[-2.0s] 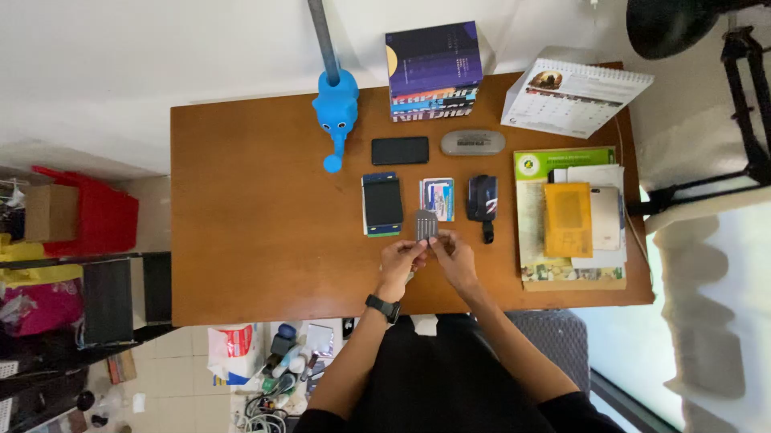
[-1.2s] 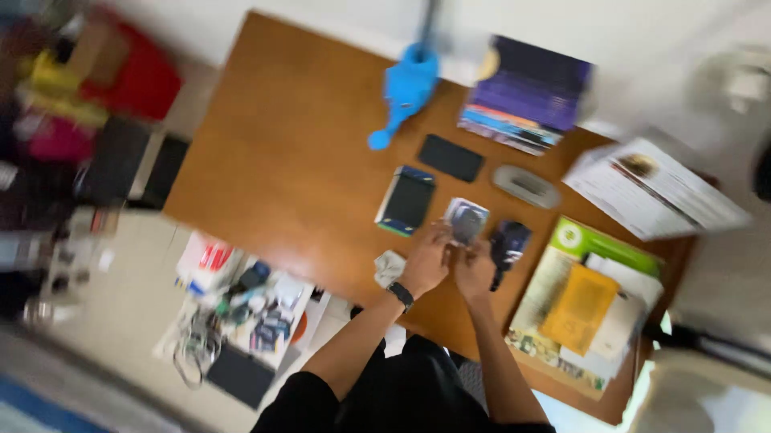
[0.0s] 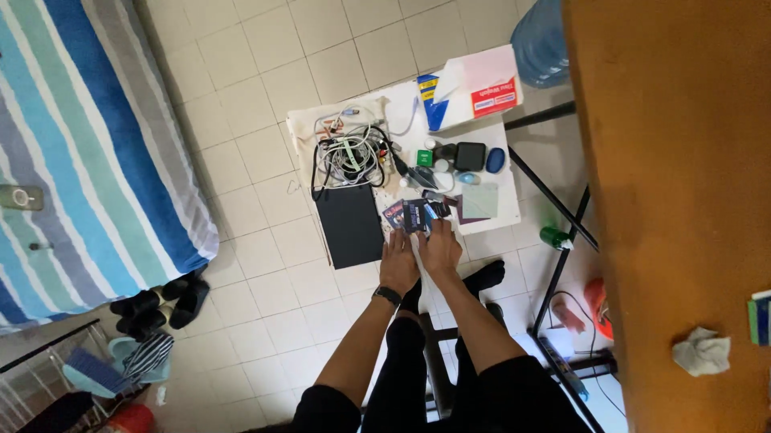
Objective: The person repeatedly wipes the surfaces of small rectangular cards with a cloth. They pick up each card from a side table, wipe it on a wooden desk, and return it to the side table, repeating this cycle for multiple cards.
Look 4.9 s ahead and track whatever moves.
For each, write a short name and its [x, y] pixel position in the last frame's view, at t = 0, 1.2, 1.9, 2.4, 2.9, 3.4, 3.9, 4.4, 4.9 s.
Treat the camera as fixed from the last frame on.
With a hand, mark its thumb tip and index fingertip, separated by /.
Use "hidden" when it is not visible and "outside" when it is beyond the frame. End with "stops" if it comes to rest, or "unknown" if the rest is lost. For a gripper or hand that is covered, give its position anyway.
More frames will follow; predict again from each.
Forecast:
black card with purple lettering: [414, 215] [506, 290] [680, 350] [747, 360] outside outside outside outside outside
crumpled grey-white cloth: [701, 351] [701, 351] outside outside outside outside outside outside outside
left hand: [416, 262]/[407, 235] [526, 277]/[538, 273] [710, 346]/[714, 348] outside outside outside outside outside outside
right hand: [419, 233]/[433, 224] [522, 312]/[531, 305] [769, 405]/outside outside outside outside outside outside outside

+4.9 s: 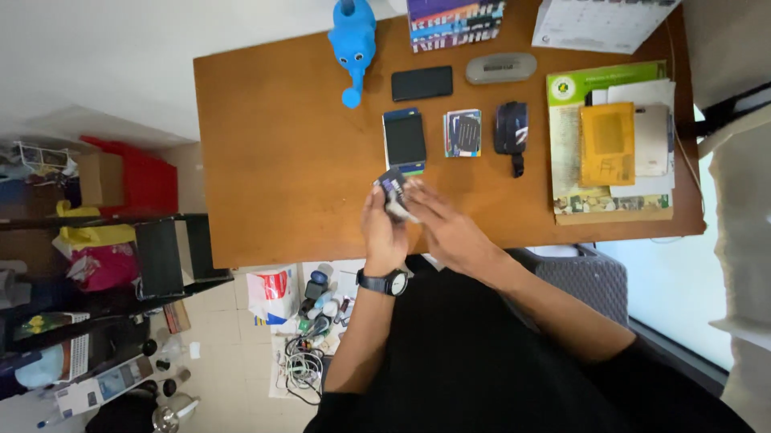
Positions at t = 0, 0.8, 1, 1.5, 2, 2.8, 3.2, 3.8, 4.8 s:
black card with purple lettering: [395, 195] [400, 208] [388, 209] [441, 181] [462, 139] [470, 128] stops
crumpled grey-white cloth: [404, 209] [422, 216] [428, 207] stops
left hand: [378, 187]/[383, 184] [386, 192]/[389, 190] [372, 199]/[374, 198] [431, 162]/[432, 162] [463, 164]/[449, 145] [401, 304]/[399, 297] [388, 355]/[383, 351] [358, 346]/[361, 341] [353, 357]/[354, 355]
right hand: [422, 220]/[399, 198] [405, 214]/[408, 214] [421, 215]/[428, 214] [452, 185]/[450, 182] [473, 145]/[476, 144] [415, 275]/[413, 272] [383, 336]/[382, 334] [367, 335]/[363, 331] [353, 337]/[355, 334]

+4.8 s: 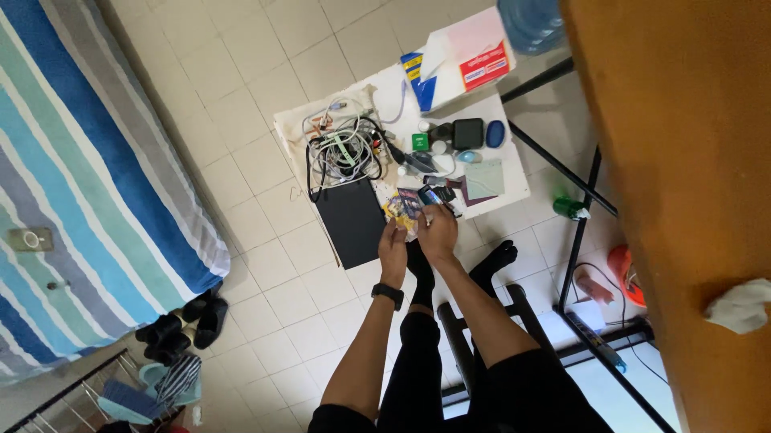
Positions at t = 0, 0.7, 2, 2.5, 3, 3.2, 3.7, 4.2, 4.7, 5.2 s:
red and navy picture card: [410, 204] [623, 317] outside outside outside outside outside outside outside outside
crumpled grey-white cloth: [740, 308] [740, 308] outside outside outside outside outside outside outside outside
left hand: [402, 226]/[392, 217] [619, 290]/[628, 279] outside outside outside outside outside outside outside outside
right hand: [419, 211]/[423, 211] [728, 326]/[736, 322] outside outside outside outside outside outside outside outside

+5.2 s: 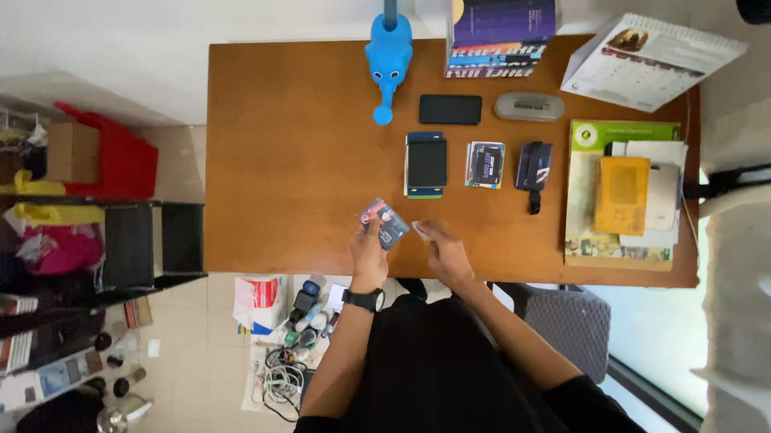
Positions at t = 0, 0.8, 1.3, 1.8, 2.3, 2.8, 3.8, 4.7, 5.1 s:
red and navy picture card: [384, 224] [483, 167] [485, 161] stops
yellow card: [336, 359] [336, 359] [336, 359] [336, 359] [336, 359] [334, 360] [330, 365] [389, 295] [433, 260]
crumpled grey-white cloth: [422, 230] [434, 227] [434, 227] [434, 227] [434, 227] [434, 227] [434, 227] [428, 206] [418, 238]
left hand: [374, 209]/[379, 216] [482, 185]/[471, 170] [482, 194]/[471, 177] [388, 337]/[386, 330] [353, 378]/[348, 373] [333, 368]/[337, 362] [334, 382]/[330, 379] [379, 290]/[384, 280] [420, 237]/[419, 238]
right hand: [429, 240]/[414, 222] [496, 185]/[497, 185] [500, 196]/[500, 194] [414, 316]/[411, 311] [356, 364]/[354, 354] [351, 351]/[346, 343] [337, 358]/[338, 353] [430, 224]/[423, 215] [431, 241]/[424, 232]

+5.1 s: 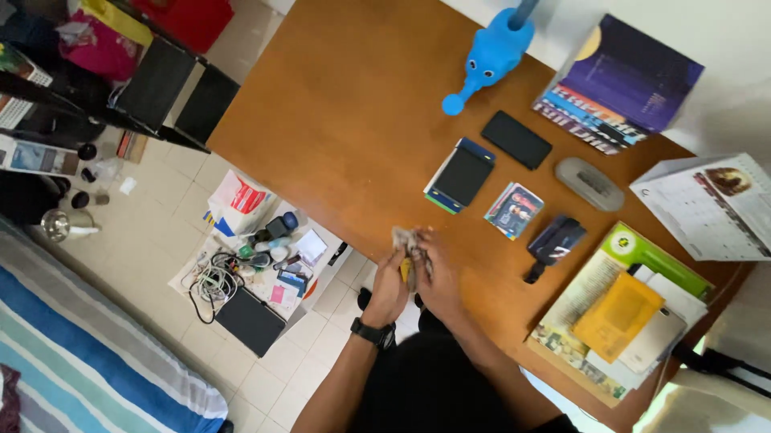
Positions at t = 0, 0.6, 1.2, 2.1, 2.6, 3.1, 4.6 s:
yellow card: [406, 269] [433, 239] [430, 241] [425, 244] [410, 216] [425, 225] [391, 211]
crumpled grey-white cloth: [405, 242] [416, 241] [391, 233] [433, 221] [408, 220] [472, 216] [413, 220]
left hand: [408, 242]/[407, 242] [414, 231]/[438, 231] [401, 231]/[423, 231] [427, 206]/[428, 217] [402, 203]/[433, 216] [413, 198]/[410, 212] [388, 198]/[388, 196]
right hand: [414, 253]/[414, 240] [427, 282]/[416, 255] [399, 268]/[399, 243] [449, 261]/[436, 239] [419, 267]/[410, 241] [456, 259]/[453, 237] [405, 262]/[400, 236]

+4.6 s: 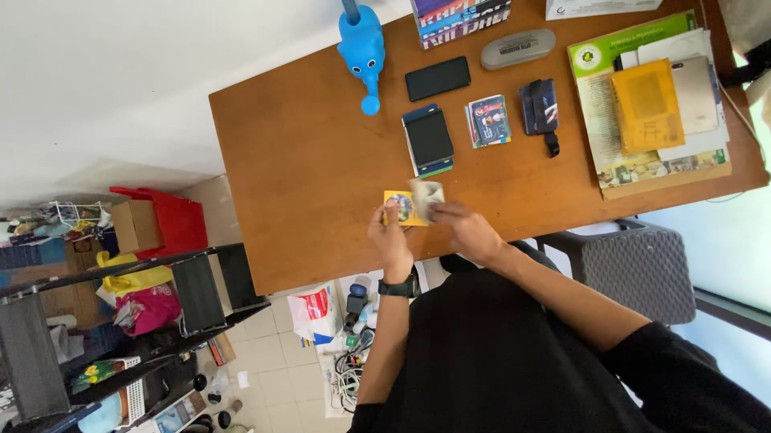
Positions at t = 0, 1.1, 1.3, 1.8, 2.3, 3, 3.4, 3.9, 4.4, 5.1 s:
yellow card: [406, 208] [487, 128] stops
pink and white card: [404, 350] [404, 350] [404, 350] [404, 350] [404, 350] [404, 350] [405, 352] [403, 349] [395, 365] [436, 289]
crumpled grey-white cloth: [428, 198] [454, 213] [454, 213] [454, 213] [454, 213] [454, 213] [454, 213] [454, 213] [454, 213] [444, 210]
left hand: [394, 202]/[394, 201] [495, 146]/[481, 130] [496, 144]/[482, 125] [445, 279]/[532, 317] unknown
right hand: [451, 229]/[428, 217] [503, 133]/[509, 136] [504, 134]/[514, 134] [479, 212]/[473, 210] [432, 334]/[431, 333] [416, 348]/[406, 338] [417, 342]/[409, 338] [413, 345]/[410, 340] [405, 365]/[406, 360] [451, 226]/[438, 216]

